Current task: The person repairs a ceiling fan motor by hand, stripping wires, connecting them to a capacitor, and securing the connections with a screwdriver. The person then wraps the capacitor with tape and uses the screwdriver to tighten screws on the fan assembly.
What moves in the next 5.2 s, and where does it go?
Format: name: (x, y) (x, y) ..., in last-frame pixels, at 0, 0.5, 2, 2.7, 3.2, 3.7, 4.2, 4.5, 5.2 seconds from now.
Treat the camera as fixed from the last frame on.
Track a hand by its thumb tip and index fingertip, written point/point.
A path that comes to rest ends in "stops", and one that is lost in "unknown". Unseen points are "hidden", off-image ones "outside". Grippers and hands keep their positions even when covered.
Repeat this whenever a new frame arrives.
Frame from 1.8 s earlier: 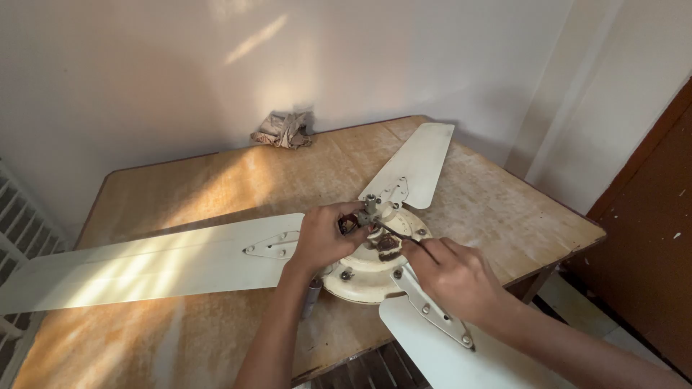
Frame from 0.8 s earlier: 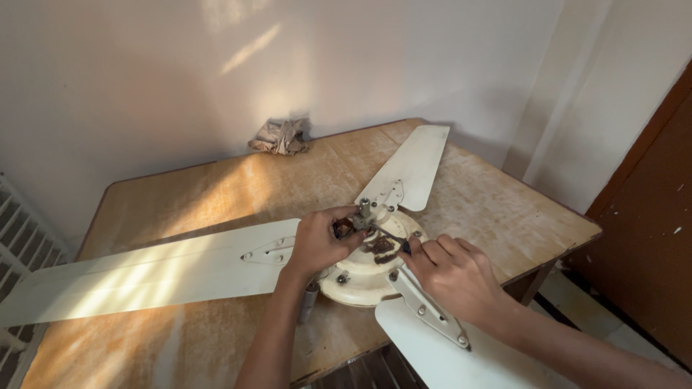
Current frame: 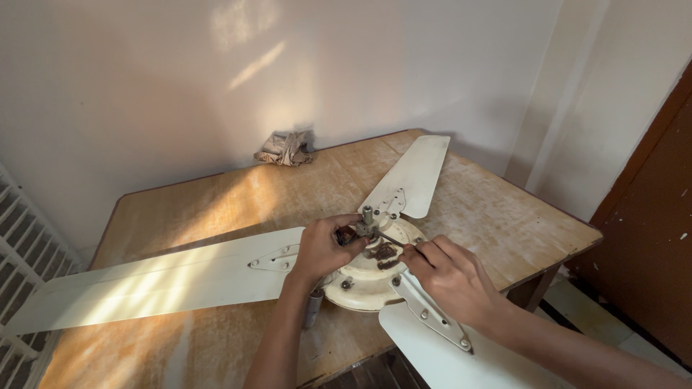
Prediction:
black-handled screwdriver: (412, 251) (411, 252) (398, 256) (475, 243) (442, 252) (426, 232) (448, 253) stops
silver cylindrical capacitor with wires: (314, 309) (314, 309) (314, 309) (314, 309) (314, 309) (313, 315) (312, 315) (313, 301) (299, 279)
left hand: (364, 245)/(358, 217) (364, 245)/(358, 217) (362, 250)/(359, 216) (357, 240)/(359, 217) (355, 241)/(356, 224) (345, 262)/(336, 236) (333, 267)/(331, 258) (331, 253)/(335, 249) (338, 238)/(340, 240)
right hand: (423, 272)/(407, 251) (419, 270)/(408, 254) (395, 268)/(408, 263) (479, 247)/(489, 237) (454, 255)/(455, 247) (435, 232)/(434, 228) (362, 243)/(350, 229) (364, 241)/(352, 218) (361, 239)/(355, 208)

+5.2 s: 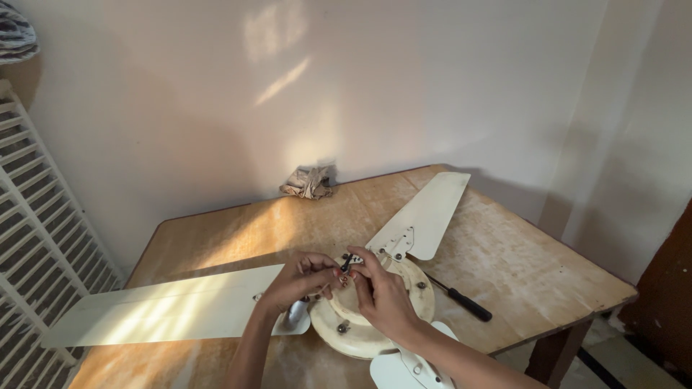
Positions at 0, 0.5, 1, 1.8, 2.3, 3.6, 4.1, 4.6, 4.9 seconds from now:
silver cylindrical capacitor with wires: (296, 312) (297, 321) (305, 335) stops
left hand: (336, 274)/(340, 276) (341, 286)/(346, 281) (346, 278)/(345, 269) (343, 280)/(349, 271) (342, 278)/(349, 270) (342, 276)/(343, 269) (342, 279)/(347, 268) (346, 289)/(342, 276) (345, 280)/(343, 271)
right hand: (357, 277)/(352, 246) (355, 268)/(351, 251) (353, 270)/(348, 253) (349, 273)/(345, 268) stops

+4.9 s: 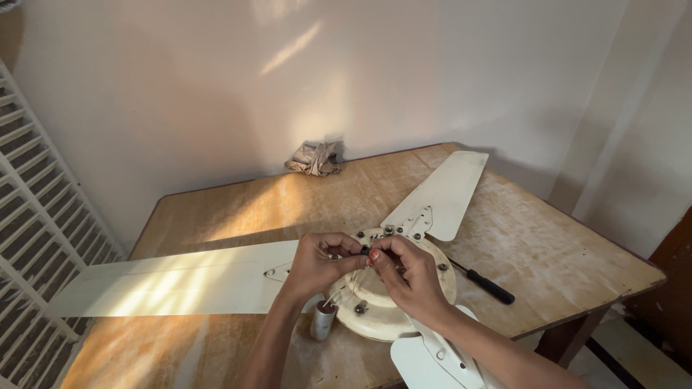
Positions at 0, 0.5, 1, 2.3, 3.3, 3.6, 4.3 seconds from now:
silver cylindrical capacitor with wires: (322, 320) (321, 318) (321, 320) (329, 331) stops
small black wire connector: (365, 251) (367, 248) (368, 249) (380, 250) stops
right hand: (375, 254)/(371, 253) (377, 251)/(373, 250) (378, 250)/(375, 249) (387, 246)/(387, 243) (386, 252)/(389, 242) (383, 253)/(391, 243) (385, 254)/(395, 243)

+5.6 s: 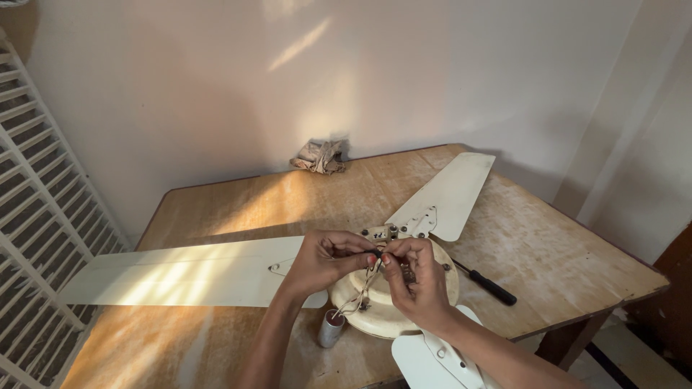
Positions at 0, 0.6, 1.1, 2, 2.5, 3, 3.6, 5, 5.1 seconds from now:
silver cylindrical capacitor with wires: (331, 328) (331, 327) (332, 328) (325, 321) (325, 321) (324, 318) (327, 317) (326, 303) (327, 301)
small black wire connector: (377, 253) (371, 254) (374, 253) (382, 248) (383, 251) (386, 288) hidden hidden hidden
left hand: (372, 260)/(376, 246) (361, 262)/(357, 235) (363, 258)/(367, 211) (348, 266)/(353, 260) (349, 258)/(353, 256) (352, 267)/(355, 259) (352, 270)/(361, 260) (362, 246)/(370, 243) (362, 247)/(370, 243)
right hand: (385, 260)/(396, 252) (386, 260)/(386, 257) (386, 254)/(386, 246) (394, 251)/(393, 249) (392, 248)/(392, 235) (388, 284)/(380, 260) (375, 269)/(370, 257) (380, 258)/(374, 245) (383, 257)/(375, 245)

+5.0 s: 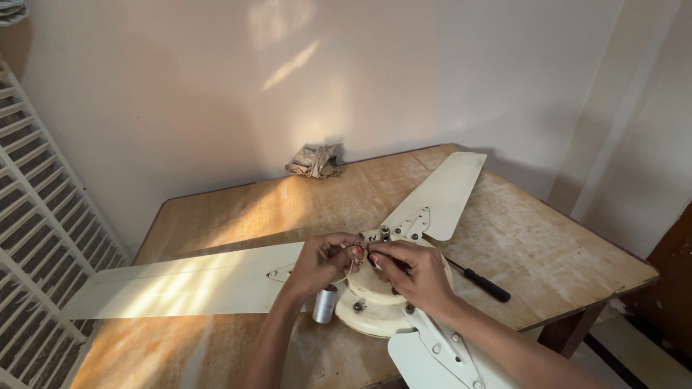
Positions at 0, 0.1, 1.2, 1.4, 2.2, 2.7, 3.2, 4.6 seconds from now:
right hand: (376, 259)/(369, 247) (378, 258)/(370, 247) (389, 240)/(384, 234) (395, 236)/(397, 231) (371, 236)/(374, 232) (372, 240)/(371, 234) (374, 239)/(372, 232) (374, 247)/(366, 240)

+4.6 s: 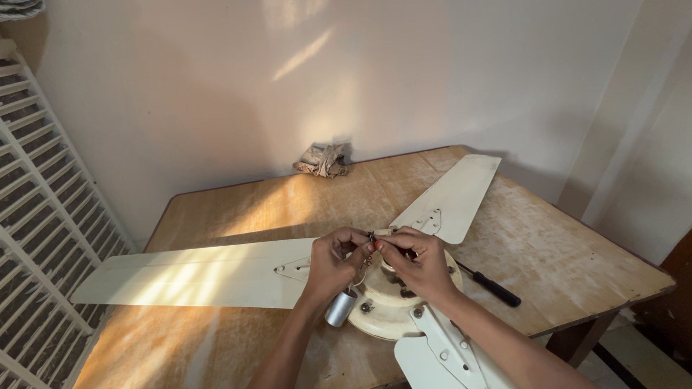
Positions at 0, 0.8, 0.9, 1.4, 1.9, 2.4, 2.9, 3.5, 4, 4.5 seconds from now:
left hand: (371, 247)/(371, 244) (373, 249)/(373, 246) (371, 252)/(373, 247) (361, 246)/(350, 250) (365, 251)/(366, 248) (367, 256)/(368, 256) (368, 258)/(371, 251) (378, 262)/(379, 253) (375, 254)/(372, 257) (374, 260)/(372, 258)
right hand: (384, 247)/(375, 239) (378, 247)/(376, 240) (376, 246)/(377, 240) (378, 243)/(378, 240) (377, 245)/(379, 239) (378, 247)/(384, 247) (377, 251)/(383, 250) (375, 251)/(382, 254) (382, 244)/(376, 240) (374, 254)/(375, 246)

